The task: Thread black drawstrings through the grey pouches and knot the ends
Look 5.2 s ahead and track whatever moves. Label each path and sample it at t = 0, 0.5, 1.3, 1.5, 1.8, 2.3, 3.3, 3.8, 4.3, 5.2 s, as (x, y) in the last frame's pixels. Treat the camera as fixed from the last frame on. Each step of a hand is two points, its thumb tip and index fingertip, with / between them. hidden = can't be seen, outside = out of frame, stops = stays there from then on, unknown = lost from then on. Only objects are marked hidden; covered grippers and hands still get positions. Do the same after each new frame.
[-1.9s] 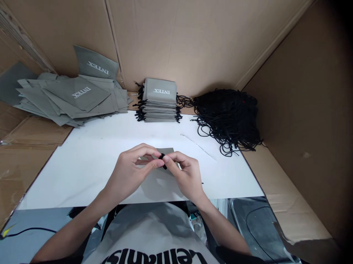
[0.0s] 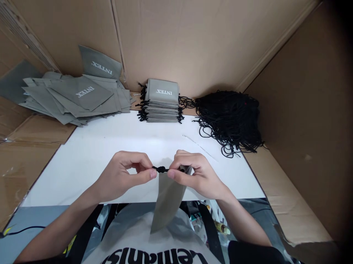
grey INTEX pouch with black drawstring: (170, 194) (172, 185) (174, 185) (173, 185) (164, 186) (170, 217) (180, 213) (177, 212) (160, 171) (134, 164)
left hand: (156, 170)/(149, 179) (162, 165)/(159, 177) (161, 175)/(151, 186) (158, 168)/(152, 181) (160, 169)/(154, 182) (164, 180)/(148, 194) (167, 187)/(154, 204) (153, 192)/(133, 200) (145, 137)/(145, 129) unknown
right hand: (167, 172)/(173, 180) (169, 172)/(173, 175) (169, 178)/(168, 182) (164, 179)/(166, 175) (167, 175)/(170, 182) (170, 187)/(183, 198) (167, 187)/(179, 198) (171, 191)/(178, 200) (170, 165)/(166, 163) (188, 156)/(183, 163)

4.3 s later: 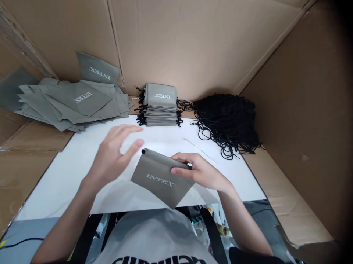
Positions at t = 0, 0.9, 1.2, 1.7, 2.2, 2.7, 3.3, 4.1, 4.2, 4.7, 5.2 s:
grey INTEX pouch with black drawstring: (162, 177) (135, 171) (141, 167) (139, 163) (132, 166) (128, 170) (130, 169) (124, 162) (126, 166) (126, 162) (131, 166)
right hand: (171, 171)/(168, 169) (189, 161)/(185, 168) (180, 152)/(171, 161) (169, 163)/(170, 170) (171, 165)/(172, 168) (175, 168)/(176, 172) (165, 166)/(164, 176) (179, 164)/(178, 171) (182, 162)/(180, 170) (186, 158)/(186, 165) (168, 159)/(165, 163)

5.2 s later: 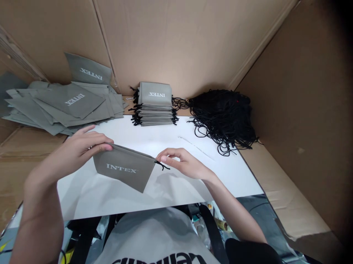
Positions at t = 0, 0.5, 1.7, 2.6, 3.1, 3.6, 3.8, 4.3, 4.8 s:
grey INTEX pouch with black drawstring: (124, 168) (120, 166) (115, 161) (145, 156) (148, 150) (148, 153) (147, 151) (136, 162) (135, 164)
left hand: (108, 147)/(112, 148) (105, 145)/(110, 148) (101, 140)/(104, 142) (156, 148)/(157, 148) (160, 157)/(155, 149) (155, 152)/(154, 151) (159, 153)/(157, 149) (152, 154)/(157, 155) (145, 149)/(146, 146)
right hand: (161, 159)/(159, 163) (162, 163)/(165, 165) (161, 164)/(162, 170) (162, 153)/(161, 160) (161, 158)/(162, 170) (162, 159)/(155, 159) (164, 157)/(155, 158) (163, 157)/(154, 159) (157, 156)/(152, 158)

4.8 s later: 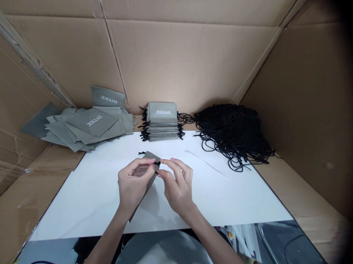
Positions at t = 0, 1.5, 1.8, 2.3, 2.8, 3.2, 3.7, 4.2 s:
grey INTEX pouch with black drawstring: (143, 180) (136, 186) (136, 185) (134, 191) (140, 228) (159, 229) (162, 236) (161, 227)
left hand: (153, 165)/(154, 162) (150, 179)/(154, 177) (150, 176)/(155, 177) (150, 174)/(157, 173) (150, 176)/(153, 180) (155, 178)/(143, 174) (156, 185)/(140, 141) (158, 184)/(148, 142)
right hand: (163, 171)/(159, 174) (162, 179)/(154, 180) (162, 179)/(155, 178) (162, 178)/(155, 182) (156, 175)/(153, 175) (166, 175)/(160, 177) (162, 181)/(165, 183) (161, 183)/(171, 180)

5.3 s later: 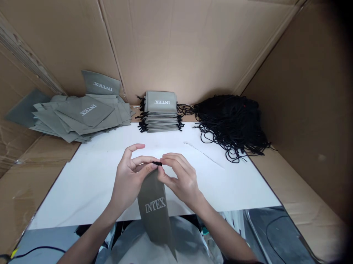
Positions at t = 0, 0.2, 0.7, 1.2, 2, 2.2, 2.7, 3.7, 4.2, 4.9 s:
grey INTEX pouch with black drawstring: (155, 208) (152, 208) (156, 210) (157, 211) (160, 211) (157, 212) (163, 210) (156, 212) (159, 208) (159, 209)
left hand: (157, 161)/(144, 148) (160, 163)/(148, 149) (163, 164)/(156, 151) (162, 161)/(154, 162) (162, 159)/(151, 160) (163, 162)/(156, 164) (165, 163)/(165, 164) (166, 163)/(164, 164) (165, 162)/(166, 163) (165, 162)/(167, 167)
right hand: (161, 167)/(159, 165) (164, 165)/(162, 165) (166, 165)/(166, 169) (167, 166)/(167, 172) (166, 163)/(167, 169) (167, 165)/(168, 171) (169, 164)/(169, 169) (168, 163)/(169, 172) (168, 162)/(167, 166) (167, 166)/(167, 166)

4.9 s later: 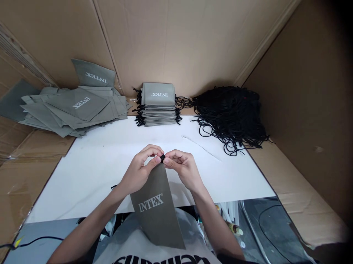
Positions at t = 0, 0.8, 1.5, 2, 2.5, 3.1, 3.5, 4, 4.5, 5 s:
grey INTEX pouch with black drawstring: (154, 202) (153, 201) (150, 204) (178, 214) (166, 210) (165, 204) (163, 203) (159, 201) (179, 219) (180, 201)
left hand: (161, 156)/(163, 161) (160, 159)/(161, 157) (155, 156)/(157, 159) (146, 152)/(148, 158) (153, 155)/(152, 162) (154, 153)/(156, 160) (155, 157)/(155, 151) (157, 160)/(153, 144) (149, 185)/(136, 164) (148, 175)/(150, 168)
right hand: (163, 160)/(164, 160) (160, 158)/(162, 159) (159, 167)/(153, 153) (159, 166)/(166, 169) (160, 170)/(155, 155) (164, 167)/(161, 158) (165, 163)/(162, 156) (162, 164)/(160, 155) (161, 187)/(164, 193) (161, 182)/(162, 185)

